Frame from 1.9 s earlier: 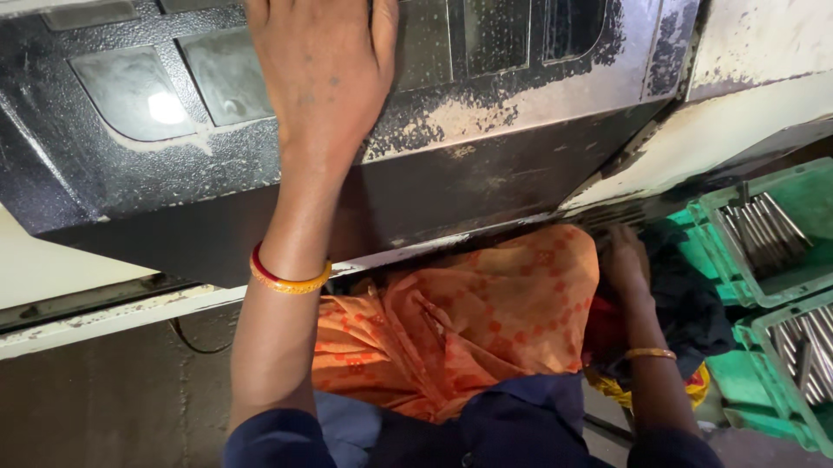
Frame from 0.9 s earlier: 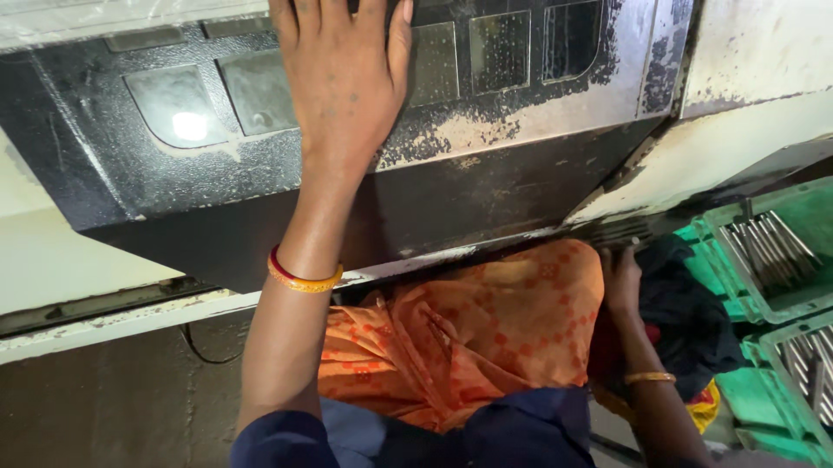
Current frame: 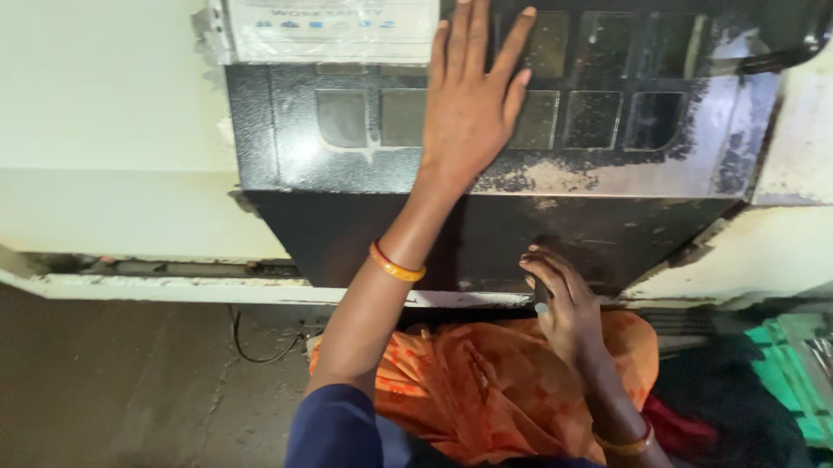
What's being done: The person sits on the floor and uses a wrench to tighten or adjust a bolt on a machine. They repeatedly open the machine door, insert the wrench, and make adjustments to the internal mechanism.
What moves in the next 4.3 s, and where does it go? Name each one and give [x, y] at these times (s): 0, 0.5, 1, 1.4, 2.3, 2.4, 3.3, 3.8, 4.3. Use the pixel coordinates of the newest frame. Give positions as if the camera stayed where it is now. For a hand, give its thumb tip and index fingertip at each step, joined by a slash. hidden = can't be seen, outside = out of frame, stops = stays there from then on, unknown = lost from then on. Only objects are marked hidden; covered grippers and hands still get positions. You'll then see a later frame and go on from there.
black sliding machine door with grid window: [495, 143] [495, 143] [495, 143] [495, 143] [495, 143] [495, 143] [495, 143] [487, 127] [414, 116]
dark steel rod: [540, 292] [522, 296] [551, 303] [612, 239] [748, 98] [752, 97] [786, 86] [814, 75] [745, 54]
right hand: [537, 283]/[529, 262] [542, 279]/[531, 271] [560, 267]/[541, 267] [789, 148]/[752, 104] [819, 40]/[771, 51] [823, 38]/[772, 52] outside/[772, 60] outside/[780, 54] [754, 18]/[693, 35]

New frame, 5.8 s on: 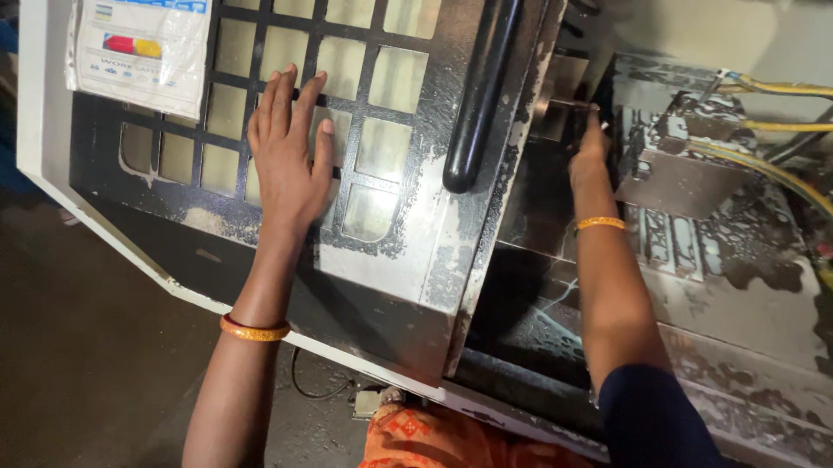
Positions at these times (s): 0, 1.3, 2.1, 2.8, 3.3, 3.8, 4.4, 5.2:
dark steel rod: [601, 126] [629, 92] [613, 125] [566, 106] stops
steel rod with shiny machined tip: [568, 104] [568, 104] [568, 104] [600, 116] stops
right hand: [596, 79]/[581, 103] [671, 76]/[643, 62] [631, 76]/[594, 94] [604, 74]/[583, 83] [603, 74]/[581, 86] [601, 72]/[580, 85] stops

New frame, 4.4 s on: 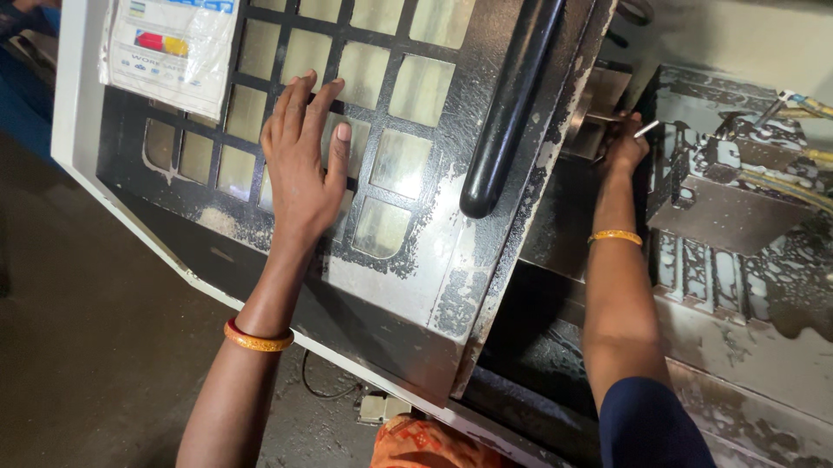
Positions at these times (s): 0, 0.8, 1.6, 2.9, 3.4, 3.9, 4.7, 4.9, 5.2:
black sliding machine door with grid window: [297, 189] [297, 189] [311, 153] [500, 213] [576, 294] [589, 308] [592, 330] stops
steel rod with shiny machined tip: [643, 131] [640, 132] outside outside outside outside outside outside outside
left hand: [343, 127]/[334, 84] [340, 128]/[334, 87] [368, 109]/[349, 75] [654, 206]/[637, 135] outside outside outside outside outside
right hand: [649, 84]/[624, 94] [650, 82]/[623, 93] outside outside outside outside outside outside outside

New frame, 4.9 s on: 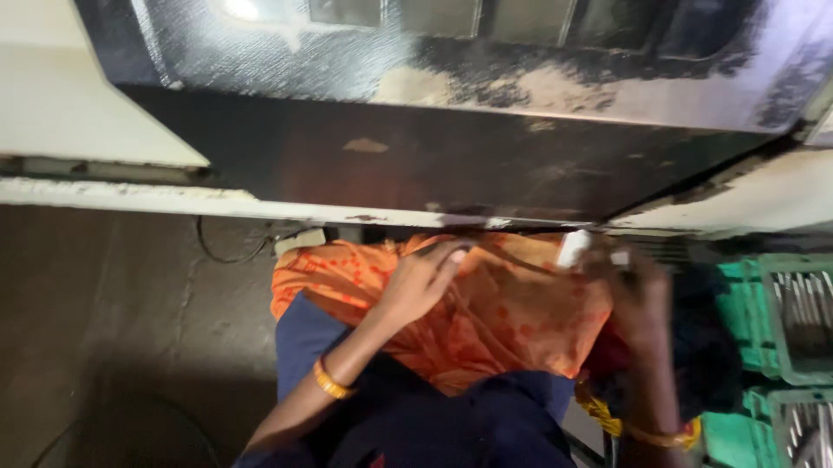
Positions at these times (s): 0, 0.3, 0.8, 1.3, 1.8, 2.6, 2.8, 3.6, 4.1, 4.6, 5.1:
steel rod with shiny machined tip: [621, 260] [486, 283] [660, 295] [543, 194] [435, 292] [425, 298] [425, 296] [424, 294] [419, 297] [422, 291] [433, 299]
small flat metal snap gauge: [574, 250] [458, 304] [423, 289] [420, 284] [406, 274] [406, 283] [406, 284] [399, 278] [406, 281] [404, 283] [424, 282]
left hand: [457, 260]/[463, 241] [465, 273]/[457, 298] [418, 259]/[428, 292] [413, 259]/[426, 284] [396, 248]/[406, 274] [394, 254]/[410, 283] [396, 253]/[408, 282] [384, 250]/[403, 272] [393, 252]/[406, 276] [392, 253]/[406, 277] [408, 254]/[424, 277]
right hand: [605, 259]/[606, 255] [464, 294]/[468, 286] [587, 301]/[580, 263] [532, 200]/[533, 193] [428, 297]/[428, 283] [416, 302]/[414, 304] [415, 300]/[413, 308] [424, 296]/[416, 303] [413, 302]/[413, 290] [412, 295]/[410, 294] [415, 304]/[429, 308]

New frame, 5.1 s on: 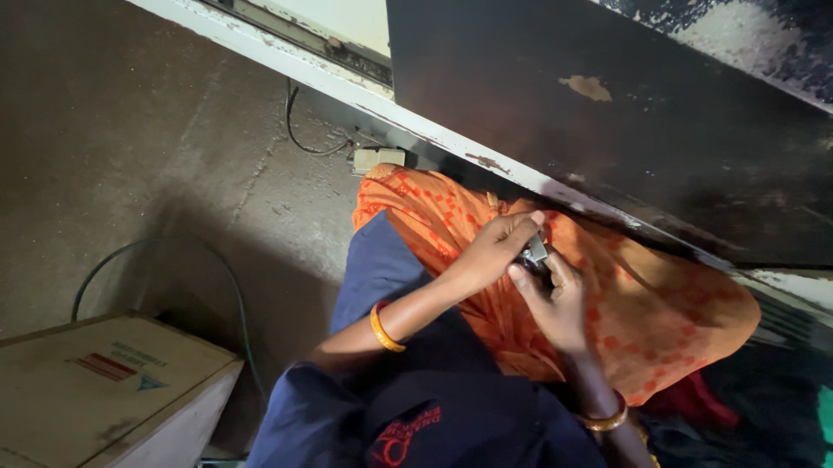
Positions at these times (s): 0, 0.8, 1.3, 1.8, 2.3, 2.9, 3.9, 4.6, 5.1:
steel rod with shiny machined tip: [538, 270] [565, 306] [566, 314] [639, 304] outside outside hidden hidden hidden
small flat metal snap gauge: [532, 250] [494, 239] [497, 245] [480, 252] [507, 252] [517, 260] [548, 265] [668, 308] outside
left hand: [535, 216]/[538, 245] [498, 203]/[499, 233] [502, 210]/[502, 241] [493, 218]/[488, 246] [523, 224]/[513, 250] [536, 230]/[527, 257] [545, 263]/[556, 246] [556, 272]/[570, 244] [562, 265]/[579, 249]
right hand: [517, 268]/[529, 277] [541, 270]/[556, 297] [549, 275]/[551, 285] [630, 291]/[644, 301] outside outside [652, 320]/[654, 307] [699, 334]/[692, 321] outside

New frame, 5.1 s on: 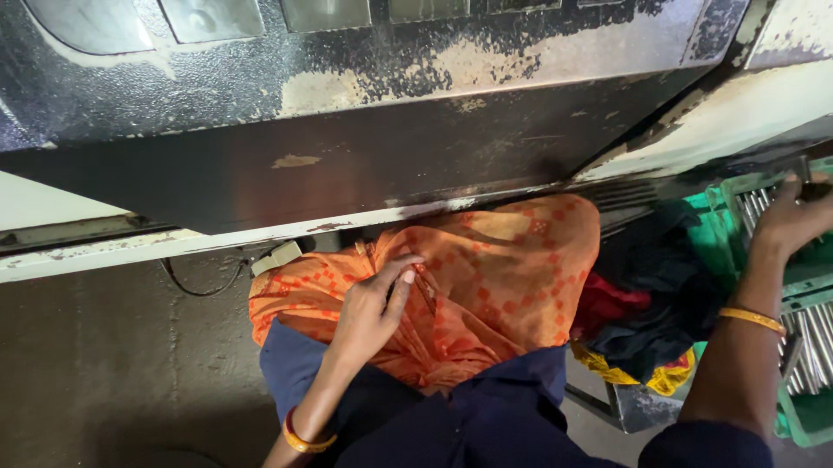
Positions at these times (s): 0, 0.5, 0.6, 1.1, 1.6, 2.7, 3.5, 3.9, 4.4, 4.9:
dark steel rod: hidden hidden hidden hidden hidden hidden [453, 224] [463, 231] [433, 250] [419, 254]
left hand: [411, 276]/[417, 255] [408, 275]/[412, 258] [406, 275]/[411, 259] [392, 279]/[400, 264] [391, 280]/[400, 266] [378, 277]/[385, 263] [377, 285]/[384, 272] [390, 282]/[395, 270] [401, 281]/[420, 254] [389, 289]/[411, 269]
right hand: [791, 171]/[816, 162] [766, 176]/[777, 163] [760, 178]/[772, 172] [640, 240]/[652, 226] [611, 239]/[615, 229] [632, 214]/[633, 201] [478, 212]/[462, 207] [477, 218]/[463, 207] [457, 224]/[441, 225] [446, 231]/[426, 235]

